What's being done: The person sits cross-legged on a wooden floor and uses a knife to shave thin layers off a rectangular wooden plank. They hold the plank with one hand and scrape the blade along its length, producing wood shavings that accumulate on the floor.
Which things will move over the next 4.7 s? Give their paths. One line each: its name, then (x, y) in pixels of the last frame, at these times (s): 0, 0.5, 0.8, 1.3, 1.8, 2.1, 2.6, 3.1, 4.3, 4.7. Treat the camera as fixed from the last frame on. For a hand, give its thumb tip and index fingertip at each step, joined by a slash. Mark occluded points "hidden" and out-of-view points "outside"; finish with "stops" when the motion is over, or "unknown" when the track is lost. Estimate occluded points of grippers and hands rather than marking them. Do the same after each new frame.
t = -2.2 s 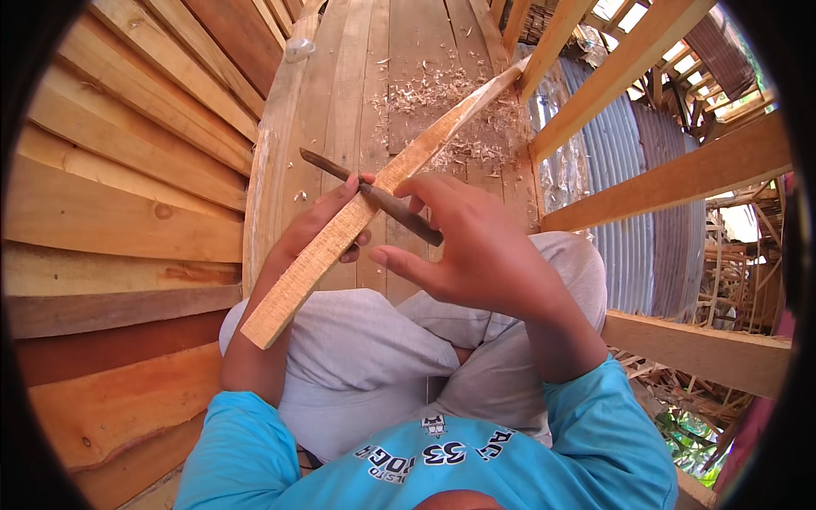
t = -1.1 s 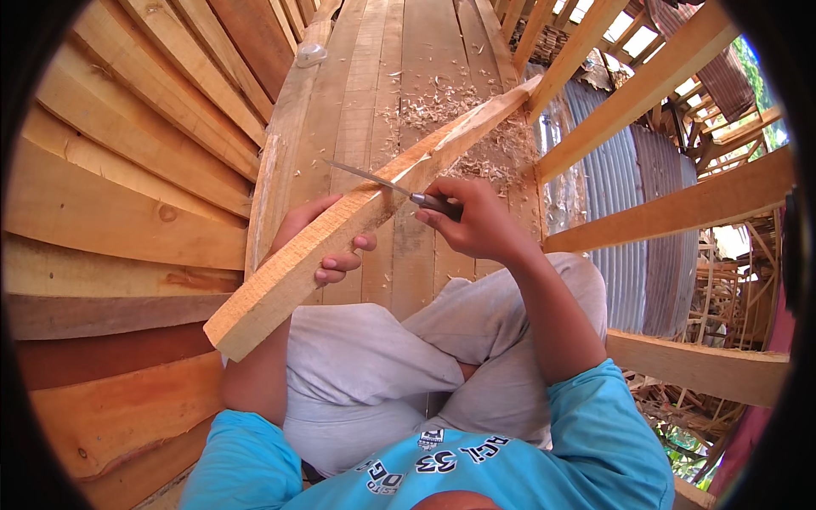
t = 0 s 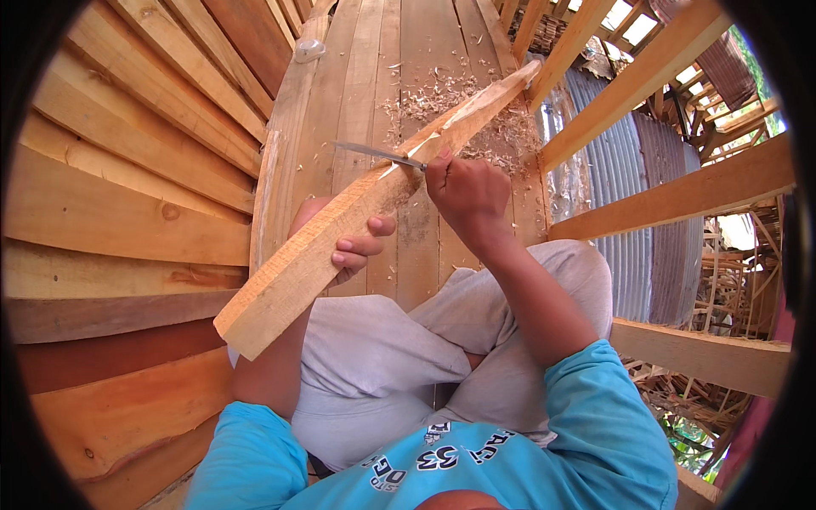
long tapered wooden plank: (390, 182) (392, 188) (394, 175) (402, 175) (405, 176) (407, 175) (407, 168) (411, 170) (401, 186) (406, 171)
knife with dark handle: (402, 161) (389, 171) (372, 186) (456, 142) (429, 133) (420, 137) (485, 98) (507, 130) (392, 176) (426, 132)
left hand: (348, 196)/(388, 200) (345, 203)/(385, 207) (343, 204)/(384, 210) (348, 194)/(387, 202) (349, 197)/(387, 210) (349, 196)/(386, 211) (341, 194)/(378, 201) (346, 190)/(383, 201) (353, 211)/(398, 224) (347, 205)/(391, 221)
right hand: (438, 153)/(447, 187) (433, 162)/(444, 193) (426, 162)/(441, 192) (469, 139)/(476, 149) (447, 141)/(466, 169) (434, 147)/(453, 181) (498, 116)/(508, 132) (528, 161)/(532, 147) (444, 155)/(448, 183) (459, 129)/(469, 155)

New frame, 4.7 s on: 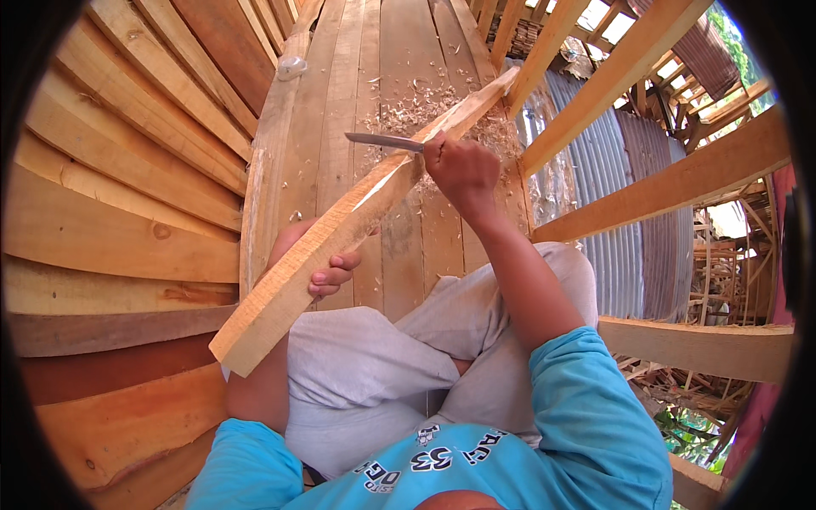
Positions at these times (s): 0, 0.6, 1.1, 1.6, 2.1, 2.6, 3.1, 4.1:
knife with dark handle: (405, 144) (439, 126) (448, 121) (448, 122) (442, 123) (429, 132) (404, 145) (433, 125)
left hand: (330, 219)/(373, 233) (327, 216)/(364, 233) (328, 214)/(358, 229) (328, 217)/(364, 231) (326, 219)/(362, 229) (319, 218)/(355, 230) stops
right hand: (437, 138)/(449, 164) (456, 133)/(466, 156) (460, 126)/(470, 154) (453, 133)/(463, 161) (451, 134)/(457, 159) (445, 138)/(451, 163) (427, 154)/(432, 180) (441, 137)/(447, 161)

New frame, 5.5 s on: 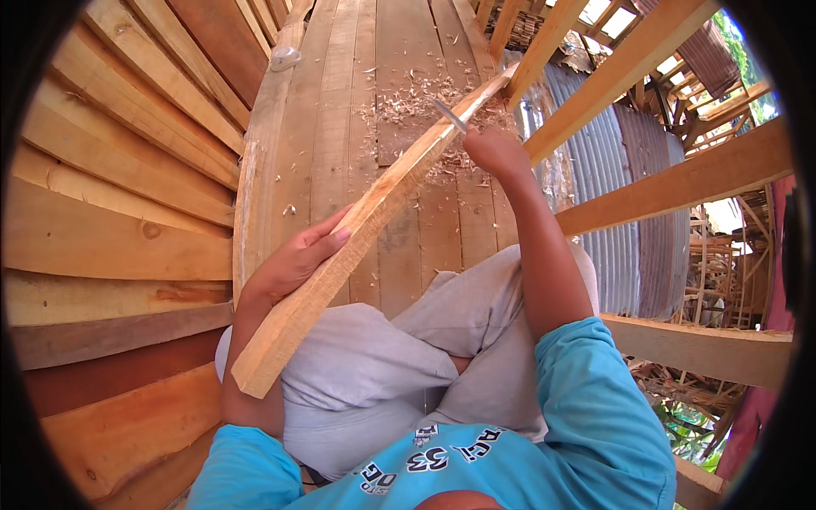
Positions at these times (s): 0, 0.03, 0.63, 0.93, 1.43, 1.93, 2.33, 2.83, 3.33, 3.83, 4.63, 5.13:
long tapered wooden plank: (391, 187) (394, 185) (397, 184) (410, 172) (411, 169) (394, 157) (406, 149) (396, 159) (405, 150) (409, 155) (403, 158) (399, 159)
knife with dark handle: (458, 122) (461, 119) (449, 120) (465, 110) (461, 115) (415, 136) (457, 121) (403, 142) (417, 127) (440, 113) stops
left hand: (350, 228)/(360, 214) (352, 228)/(361, 213) (357, 214)/(368, 209) (346, 215)/(361, 210) (341, 281)/(351, 224) (332, 243)/(331, 209) (340, 233)/(333, 200) (347, 216)/(340, 204) (349, 212)/(347, 212) (358, 235)/(351, 216) (353, 235)/(347, 213) (349, 236)/(343, 212)
right hand: (469, 131)/(479, 146) (468, 131)/(478, 146) (435, 130)/(446, 160) (446, 124)/(451, 144) (445, 126)/(453, 146) (433, 145)/(438, 149) (459, 127)/(470, 143) (426, 140)/(439, 155) (421, 141)/(433, 154) (440, 128)/(450, 139) (438, 129)/(450, 146) (432, 136)/(444, 152)

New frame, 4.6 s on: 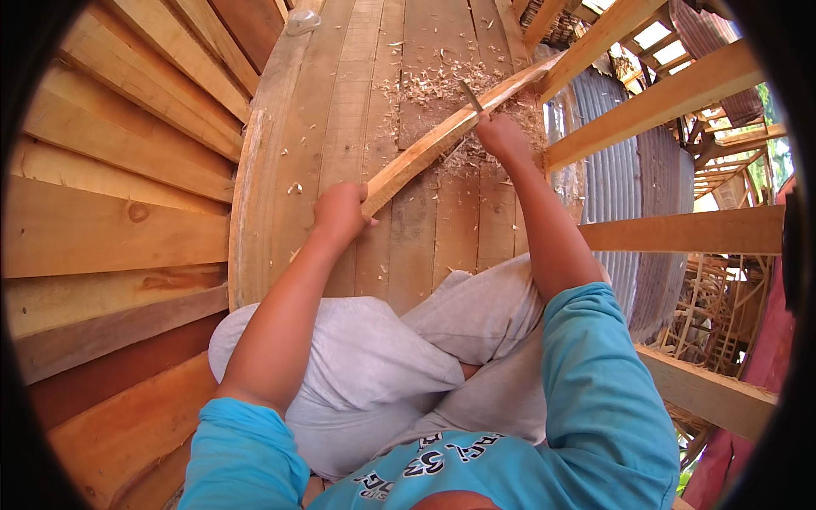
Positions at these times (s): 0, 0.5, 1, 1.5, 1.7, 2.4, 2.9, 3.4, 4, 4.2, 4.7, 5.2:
knife with dark handle: (476, 105) (470, 107) (440, 117) (436, 130) (465, 115) (467, 110) (465, 106) (458, 110) (481, 100) (488, 96) (465, 103) (480, 99)
left hand: (370, 222)/(365, 198) (365, 223)/(361, 197) (365, 223)/(359, 200) (367, 218)/(365, 195) (369, 212)/(366, 191) (371, 214)/(363, 196) (361, 218)/(351, 203) (355, 223)/(349, 205) (354, 224)/(340, 208) (354, 226)/(338, 208) stops
right hand: (470, 120)/(480, 137) (464, 126)/(472, 143) (451, 130)/(459, 148) (447, 142)/(456, 155) (479, 134)/(484, 146) (478, 117)/(489, 132) (481, 113)/(489, 132) (475, 116)/(482, 135) (483, 112)/(490, 130) (490, 109)/(497, 128) (481, 111)/(486, 129) (481, 110)/(483, 128)

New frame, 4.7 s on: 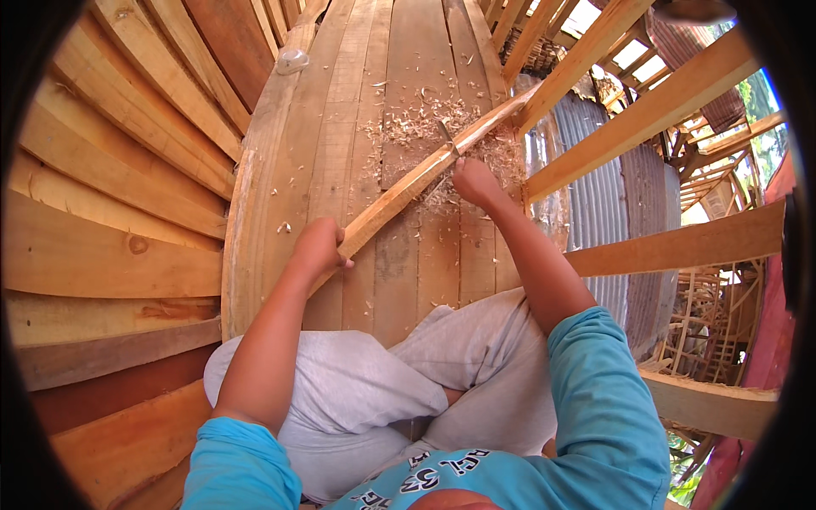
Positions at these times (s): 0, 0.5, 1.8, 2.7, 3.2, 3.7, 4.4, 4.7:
knife with dark handle: (453, 145) (467, 140) (433, 156) (438, 153) (441, 152) (438, 147) (418, 160) (426, 153)
right hand: (467, 153)/(473, 169) (467, 151)/(471, 168) (448, 163)/(456, 178) (455, 162)/(461, 176) (452, 159)/(460, 174) (446, 161)/(453, 176) (433, 169)/(443, 184) (431, 171)/(439, 185)

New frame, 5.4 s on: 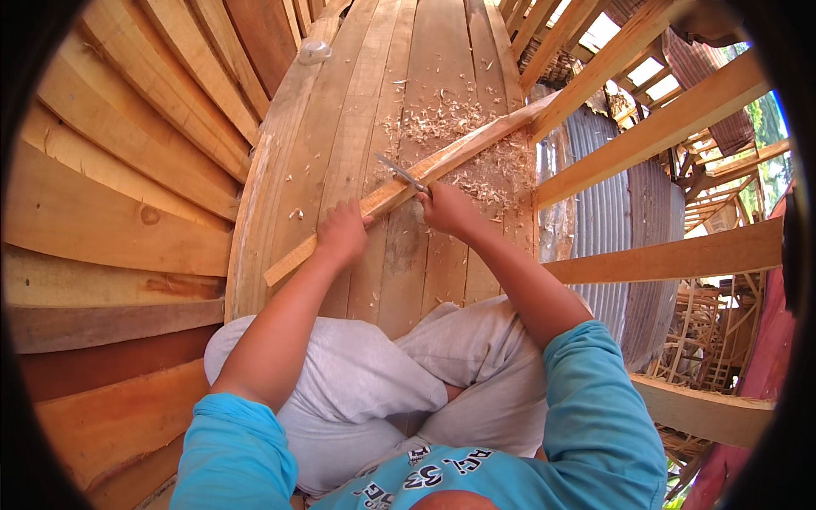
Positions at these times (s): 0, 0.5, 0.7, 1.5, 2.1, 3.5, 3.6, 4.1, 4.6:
knife with dark handle: (411, 180) (406, 173) (406, 172) (416, 165) (416, 166) (415, 164) (415, 166) (425, 161) (429, 171)
right hand: (418, 200)/(430, 199) (417, 191)/(428, 193) (422, 190)/(430, 191) (429, 176)/(437, 183) (420, 175)/(437, 202) (420, 173)/(435, 194) (420, 174)/(435, 196) (430, 171)/(436, 192) (438, 175)/(446, 181)

